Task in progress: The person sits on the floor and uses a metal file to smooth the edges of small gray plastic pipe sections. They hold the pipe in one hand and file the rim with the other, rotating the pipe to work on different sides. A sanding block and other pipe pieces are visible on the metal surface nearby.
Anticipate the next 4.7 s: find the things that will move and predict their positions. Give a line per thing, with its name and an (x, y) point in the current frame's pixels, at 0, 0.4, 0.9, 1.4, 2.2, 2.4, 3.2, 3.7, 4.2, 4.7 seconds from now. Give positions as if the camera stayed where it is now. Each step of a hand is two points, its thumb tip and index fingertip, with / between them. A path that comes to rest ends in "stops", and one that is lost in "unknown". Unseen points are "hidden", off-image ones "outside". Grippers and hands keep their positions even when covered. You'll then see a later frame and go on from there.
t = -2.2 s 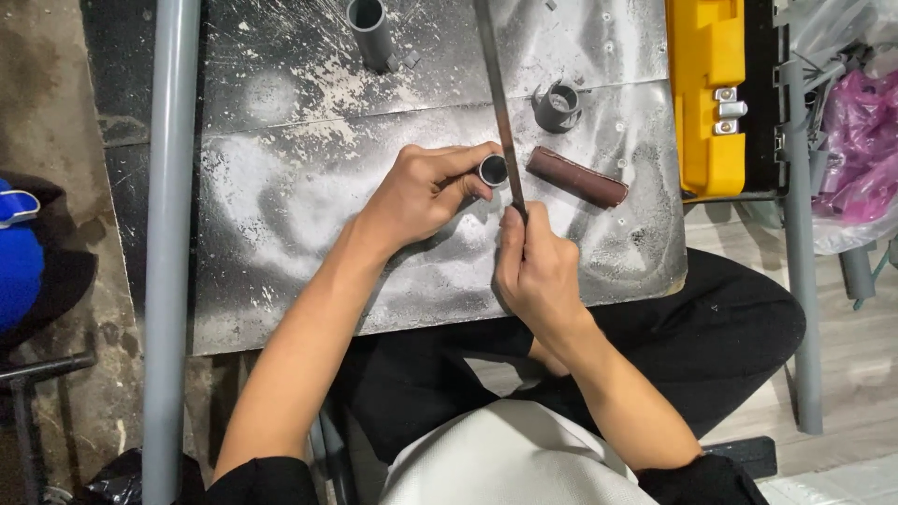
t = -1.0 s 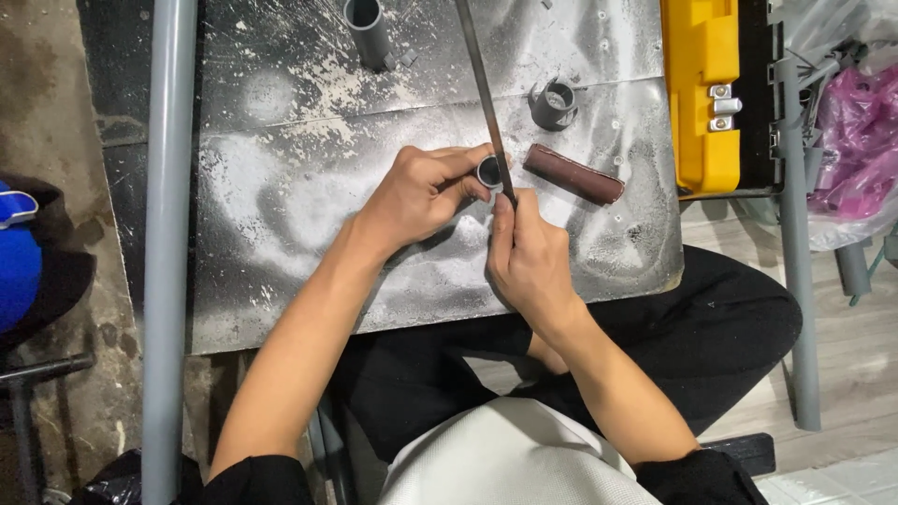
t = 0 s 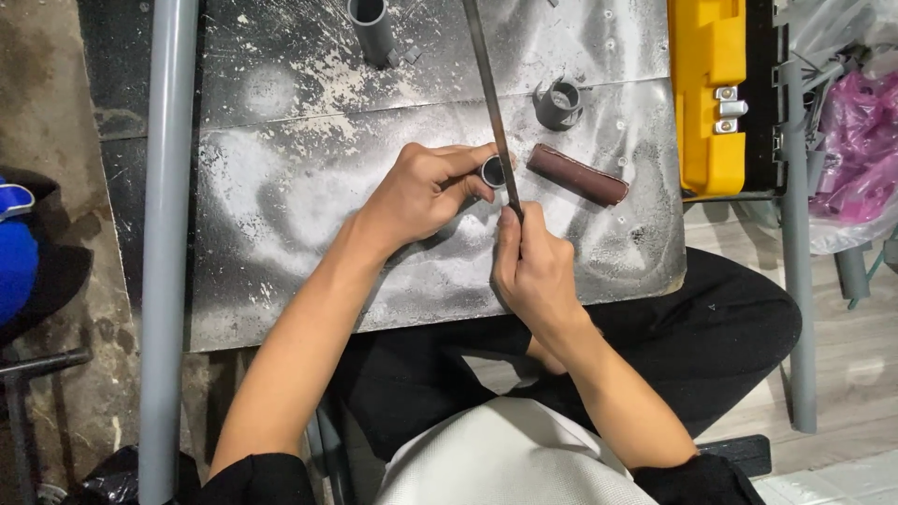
short gray plastic pipe section: (494, 173) (496, 175) (493, 179) (496, 181) (494, 182) (495, 183) (497, 184) stops
long thin metal file blade: (492, 107) (492, 97) (494, 120) (495, 110) (495, 127) (495, 123) (498, 131) (495, 132) (508, 135) (501, 138)
left hand: (492, 191)/(504, 150) (496, 194)/(507, 153) (492, 195)/(506, 157) (496, 198)/(509, 156) (495, 202)/(507, 161) (494, 201)/(507, 160) (496, 201)/(508, 160) (493, 199)/(509, 159) (493, 206)/(511, 163) (496, 208)/(510, 175)
right hand: (510, 205)/(499, 230) (506, 190)/(498, 214) (513, 218)/(502, 242) (508, 202)/(496, 227) (514, 225)/(501, 247) (513, 221)/(499, 244) (512, 228)/(500, 247) (512, 231)/(500, 250) stops

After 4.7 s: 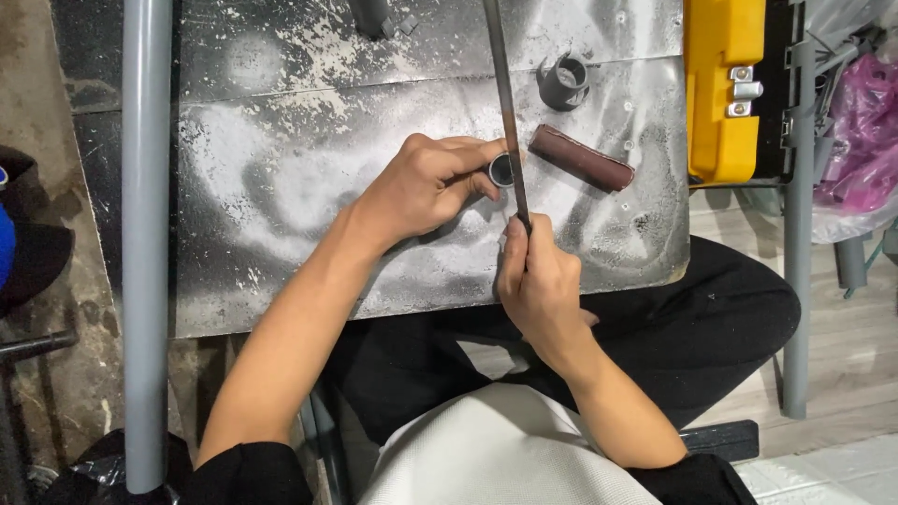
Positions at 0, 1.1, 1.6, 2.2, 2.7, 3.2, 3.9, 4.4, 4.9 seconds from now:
short gray plastic pipe section: (501, 171) (499, 170) (498, 169) (495, 176) (497, 175) (497, 175) (527, 213) (532, 192) (531, 178)
long thin metal file blade: (508, 112) (490, 75) (488, 67) (490, 97) (512, 120) (500, 121) (518, 135) (539, 120) (547, 116)
left hand: (500, 189)/(517, 153) (498, 187)/(515, 147) (491, 177)/(518, 139) (489, 183)/(515, 154) (491, 187)/(512, 147) (493, 189)/(510, 150) (527, 234)/(545, 200) (528, 217)/(552, 177) (527, 211)/(544, 166)
right hand: (517, 219)/(506, 237) (517, 221)/(506, 244) (510, 214)/(500, 234) (501, 223)/(496, 238) (517, 242)/(508, 258) (513, 239)/(502, 255) (535, 269)/(529, 287) (541, 271)/(537, 269) (535, 274)/(529, 279)

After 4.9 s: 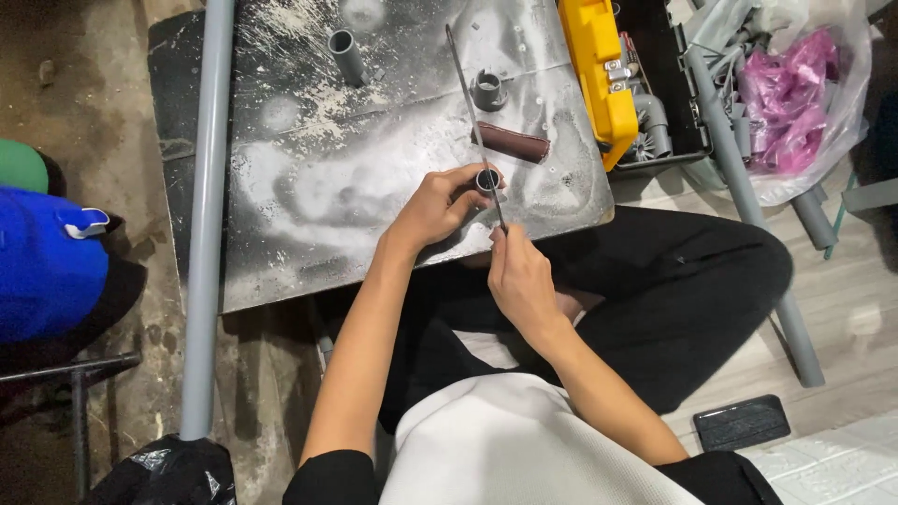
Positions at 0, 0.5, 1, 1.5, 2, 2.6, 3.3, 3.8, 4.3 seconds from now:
long thin metal file blade: (476, 129) (476, 129) (472, 132) (479, 126) (479, 141) (483, 152) (482, 155) (477, 137) (478, 145)
right hand: (495, 232)/(495, 241) (495, 232)/(494, 246) (494, 231)/(495, 239) (494, 229)/(495, 237) (499, 243)/(497, 251) (504, 252)/(503, 268) (500, 253)/(500, 265) (496, 238)/(494, 251) (498, 247)/(497, 259)

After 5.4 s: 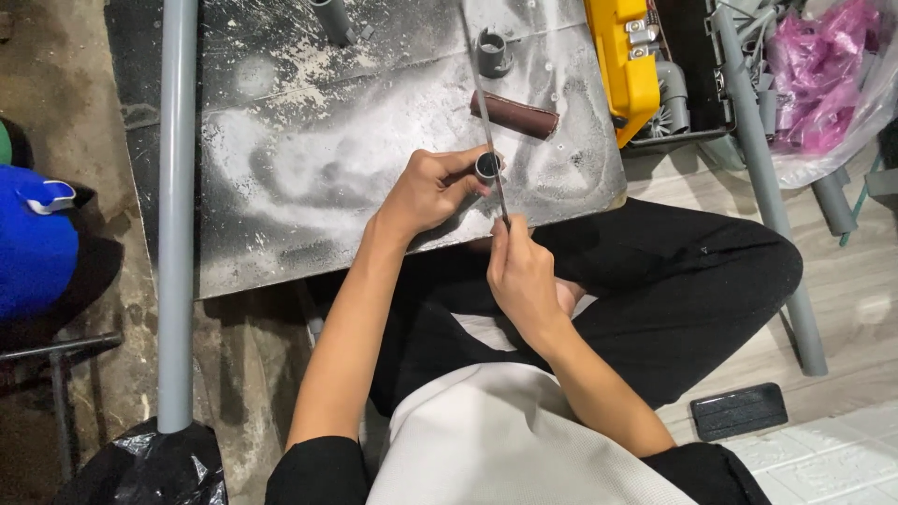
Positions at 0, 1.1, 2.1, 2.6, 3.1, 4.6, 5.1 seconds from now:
long thin metal file blade: (481, 107) (489, 122) (483, 119) (489, 141) (611, 135) (482, 119) (483, 117)
right hand: (497, 222)/(494, 234) (501, 236)/(498, 246) (500, 231)/(498, 241) (503, 244)/(499, 252) (544, 261)/(528, 243) (502, 228)/(495, 237) (502, 230)/(499, 234)

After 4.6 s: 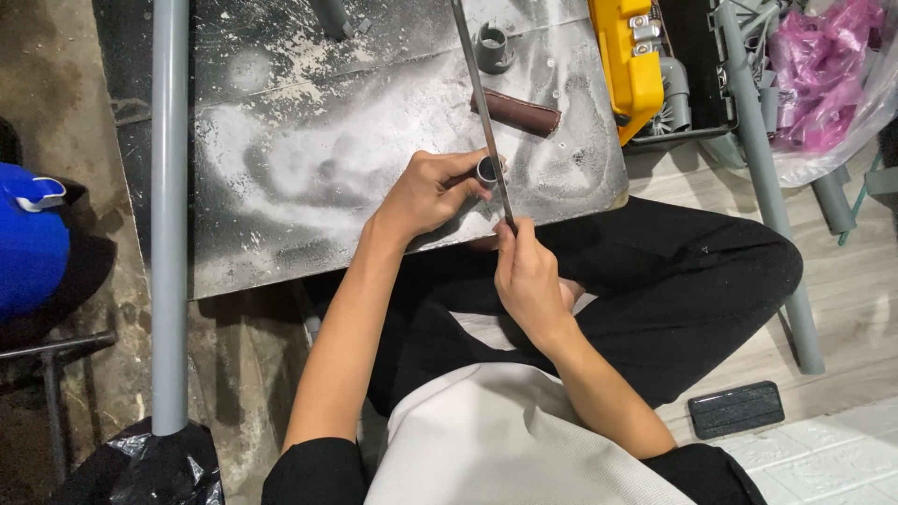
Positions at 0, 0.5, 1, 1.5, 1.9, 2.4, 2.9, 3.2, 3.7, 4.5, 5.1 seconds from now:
long thin metal file blade: (483, 114) (484, 112) (487, 117) (485, 107) (483, 105) (482, 110) (489, 130) (481, 106) (490, 122) (483, 112) (490, 132)

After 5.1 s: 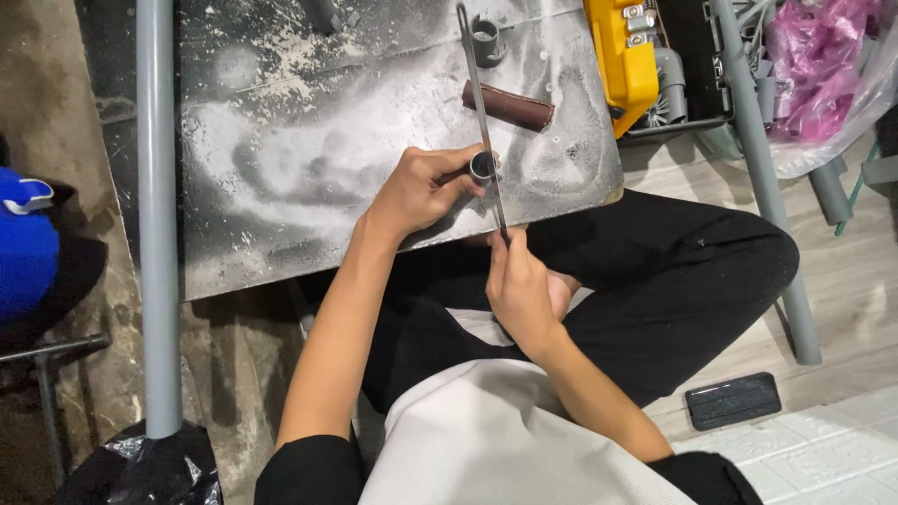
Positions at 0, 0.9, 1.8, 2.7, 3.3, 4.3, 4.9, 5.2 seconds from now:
long thin metal file blade: (483, 125) (473, 100) (470, 91) (468, 93) (483, 138) (498, 145) (497, 158) (498, 158)
left hand: (484, 188)/(488, 149) (482, 190)/(487, 148) (483, 186)/(488, 144) (483, 184)/(491, 142) (488, 186)/(496, 153) (483, 183)/(505, 153) (481, 177)/(504, 151) (483, 175)/(506, 146)
right hand: (494, 237)/(491, 242) (489, 219)/(488, 222) (487, 210)/(486, 214) (490, 219)/(490, 222) (501, 237)/(501, 236) (504, 225)/(509, 213) (504, 237)/(512, 225) (504, 237)/(512, 225)

